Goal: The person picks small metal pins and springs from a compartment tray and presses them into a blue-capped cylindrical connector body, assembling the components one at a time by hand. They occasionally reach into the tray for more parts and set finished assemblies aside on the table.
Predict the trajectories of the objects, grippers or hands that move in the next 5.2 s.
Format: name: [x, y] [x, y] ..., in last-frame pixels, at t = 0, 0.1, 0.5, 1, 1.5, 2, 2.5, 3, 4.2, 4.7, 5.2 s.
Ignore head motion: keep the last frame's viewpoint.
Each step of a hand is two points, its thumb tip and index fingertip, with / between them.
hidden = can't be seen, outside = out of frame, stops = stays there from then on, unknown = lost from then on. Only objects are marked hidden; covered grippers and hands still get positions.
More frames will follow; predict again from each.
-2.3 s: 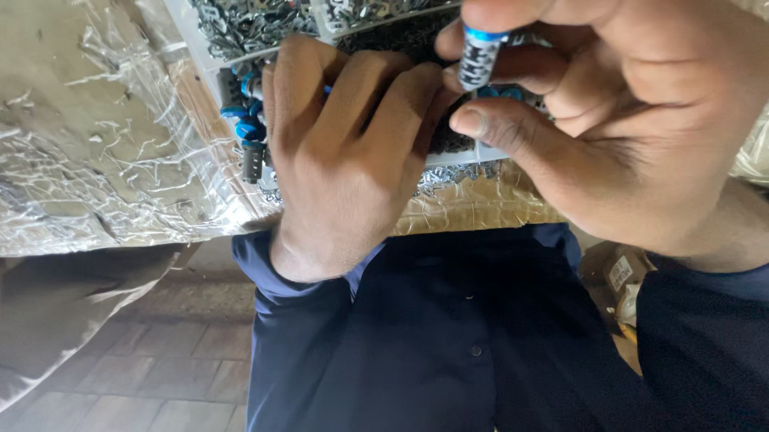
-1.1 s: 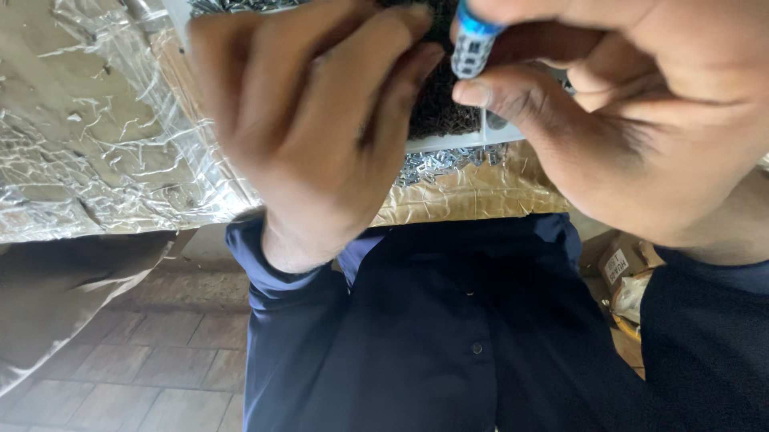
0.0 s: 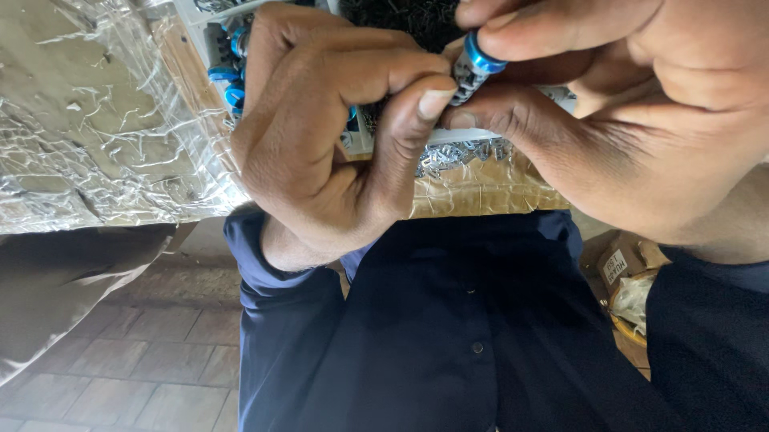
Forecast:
blue-capped slotted cylinder: [473, 67] [473, 63] [461, 72] [484, 39] [467, 82] [480, 51] [483, 47] [472, 77] [472, 62] [472, 73] [480, 73]
left hand: [452, 98]/[420, 73] [457, 102]/[424, 83] [481, 100]/[434, 64] [439, 82]/[403, 65] [427, 94]/[374, 74] [446, 72]/[397, 59] [435, 58]/[414, 50] [437, 88]/[404, 81] [459, 79]/[429, 66] [471, 92]/[432, 76] [475, 99]/[433, 75]
right hand: [486, 103]/[510, 26] [486, 94]/[508, 18] [488, 91]/[503, 46] [499, 65]/[510, 9] [484, 107]/[485, 53] [483, 111]/[489, 57] [499, 82]/[515, 10] [477, 98]/[481, 48] [485, 95]/[485, 55] [486, 99]/[483, 52] [491, 99]/[498, 55]

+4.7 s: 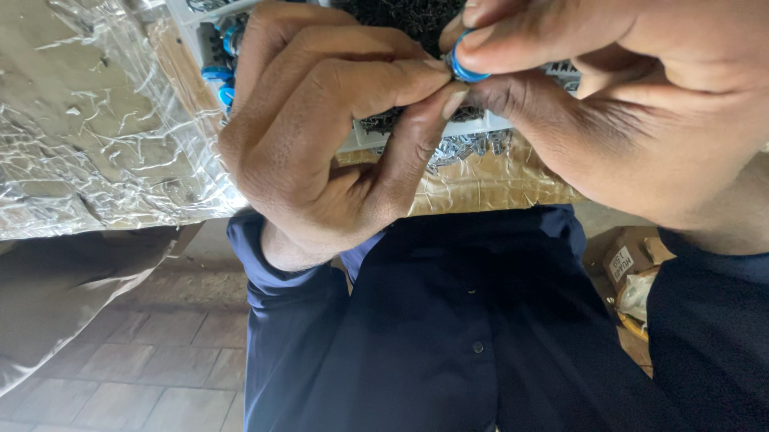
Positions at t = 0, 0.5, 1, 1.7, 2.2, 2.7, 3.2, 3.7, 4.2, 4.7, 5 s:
blue-capped slotted cylinder: [466, 66] [474, 66] [485, 20] [475, 59] [559, 8] [565, 239] [708, 212] [721, 151] [663, 251] [569, 258] [503, 253]
pair of black-headed keys on a ring: hidden hidden hidden hidden hidden hidden [555, 295] [680, 149] stops
left hand: [464, 85]/[424, 70] [468, 92]/[425, 68] [416, 51]/[417, 21] [474, 78]/[430, 47] [366, 30]/[352, 27] [682, 91]/[726, 87] [460, 272]/[482, 269] [524, 182]/[547, 153] [550, 178]/[573, 127] [473, 204]/[486, 203] [477, 261]/[474, 263]
right hand: [481, 92]/[476, 45] [486, 92]/[491, 47] [506, 73]/[513, 24] [486, 103]/[500, 42] [569, 99]/[650, 47] [550, 256]/[582, 232] [665, 226]/[740, 205] [667, 172]/outside [635, 264]/[695, 238] [561, 278]/[587, 249] [507, 267]/[511, 235]

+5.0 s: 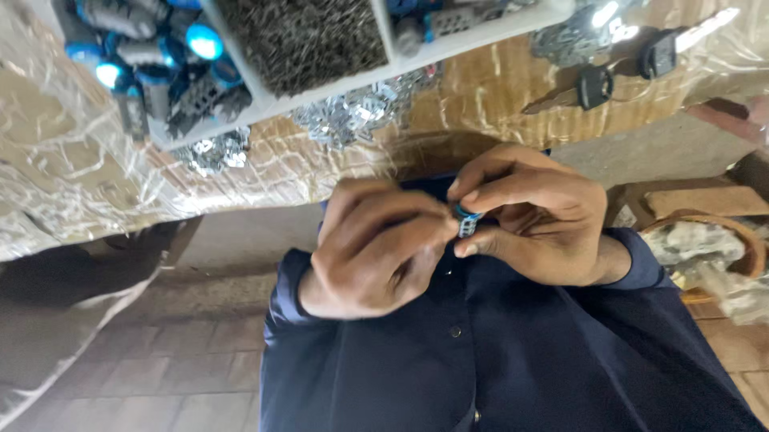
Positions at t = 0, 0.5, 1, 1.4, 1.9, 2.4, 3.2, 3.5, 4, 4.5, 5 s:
blue-capped slotted cylinder: [467, 221] [421, 256] [482, 234] [434, 222] [545, 190] [529, 202] [450, 217] [465, 212] [437, 237] [488, 215] [473, 209]
left hand: [442, 233]/[435, 234] [411, 261]/[382, 245] [419, 186]/[433, 169] [419, 231]/[402, 223] [403, 217]/[406, 194] [369, 156]/[370, 132] [413, 239]/[404, 240] [435, 232]/[429, 231] [429, 242]/[419, 205] [370, 183]/[367, 193] [369, 202]/[364, 207]
right hand: [475, 235]/[472, 200] [434, 268]/[422, 241] [482, 250]/[483, 210] [442, 240]/[440, 203] [537, 225]/[558, 167] [523, 225]/[545, 175] [456, 236]/[454, 196] [470, 233]/[471, 191] [450, 255]/[443, 230] [488, 232]/[494, 193] [473, 229]/[478, 187]

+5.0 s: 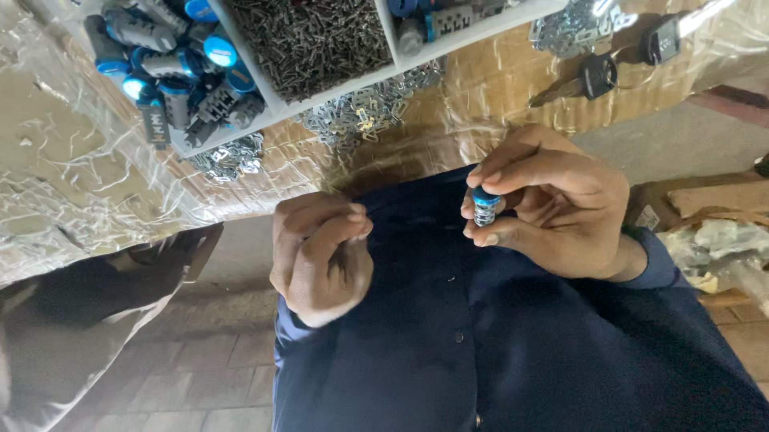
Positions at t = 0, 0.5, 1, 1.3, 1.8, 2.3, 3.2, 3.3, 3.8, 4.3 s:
blue-capped slotted cylinder: [484, 206] [464, 238] [554, 216] [552, 222] [482, 215] [466, 206] [410, 220] [407, 224] [440, 220] [448, 213]
left hand: [381, 205]/[376, 209] [459, 253]/[456, 248] [539, 111]/[532, 36] [489, 160]/[472, 108] [357, 185]/[353, 187] [420, 230]/[415, 232] [407, 234]/[380, 233] [401, 253]/[380, 243] [352, 174]/[284, 144] [371, 221]/[362, 211]
right hand: [485, 227]/[487, 184] [478, 255]/[465, 217] [550, 236]/[563, 193] [545, 240]/[560, 198] [485, 240]/[488, 197] [472, 230]/[472, 178] [420, 236]/[411, 200] [418, 243]/[406, 210] [449, 240]/[435, 198] [452, 232]/[440, 188]

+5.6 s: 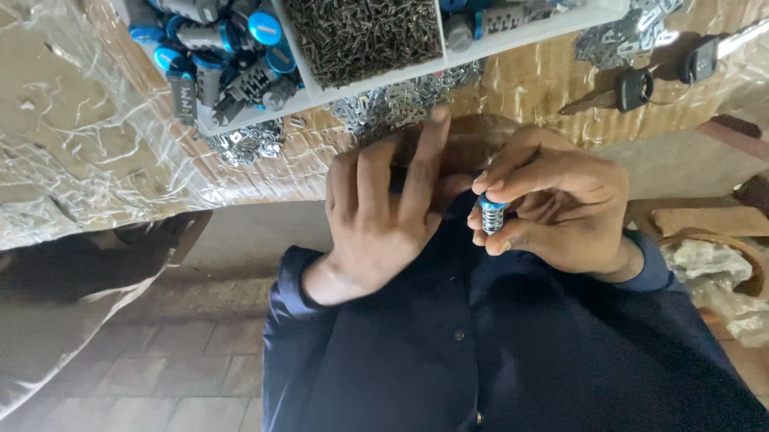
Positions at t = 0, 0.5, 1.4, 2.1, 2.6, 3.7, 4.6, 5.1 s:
blue-capped slotted cylinder: [493, 214] [472, 208] [724, 173] [439, 247] hidden hidden hidden hidden
blue-capped slotted cylinder: hidden hidden hidden hidden hidden outside [432, 28] outside
pair of black-headed keys on a ring: [668, 79] [668, 79] [659, 80] [405, 277] hidden hidden hidden hidden
left hand: [447, 180]/[434, 141] [423, 232]/[410, 238] [606, 113]/[612, 89] [415, 269]/[394, 261] [87, 57]/outside [392, 11]/outside [413, 46]/[381, 30] outside
right hand: [494, 240]/[490, 192] [475, 231]/[477, 183] [722, 163]/[739, 134] [462, 240]/[453, 216] [535, 14]/outside [450, 4]/outside [455, 57]/outside [484, 23]/outside

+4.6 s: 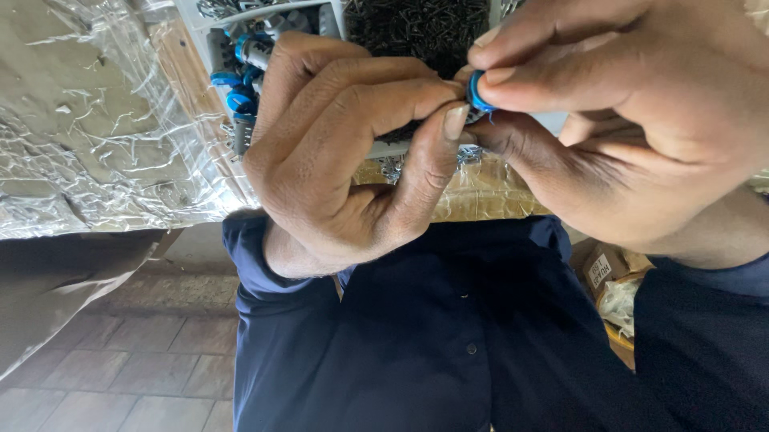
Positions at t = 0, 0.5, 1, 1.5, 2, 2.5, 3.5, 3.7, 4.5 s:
blue-capped slotted cylinder: [479, 98] [504, 50] [495, 76] [496, 54] [495, 71] [483, 90] [491, 91] stops
left hand: [464, 116]/[437, 98] [456, 53]/[432, 37] [448, 100]/[393, 75] [456, 73]/[448, 36] [470, 108]/[446, 72] [472, 126]/[441, 98] [439, 107]/[410, 78] [440, 102]/[404, 80] [437, 95]/[402, 75]
right hand: [493, 122]/[511, 78] [519, 93]/[540, 36] [499, 112]/[516, 44] [497, 97]/[510, 64] [509, 119]/[519, 56] [485, 112]/[502, 65] [483, 128]/[511, 58] [485, 125]/[510, 59] [495, 125]/[526, 62]

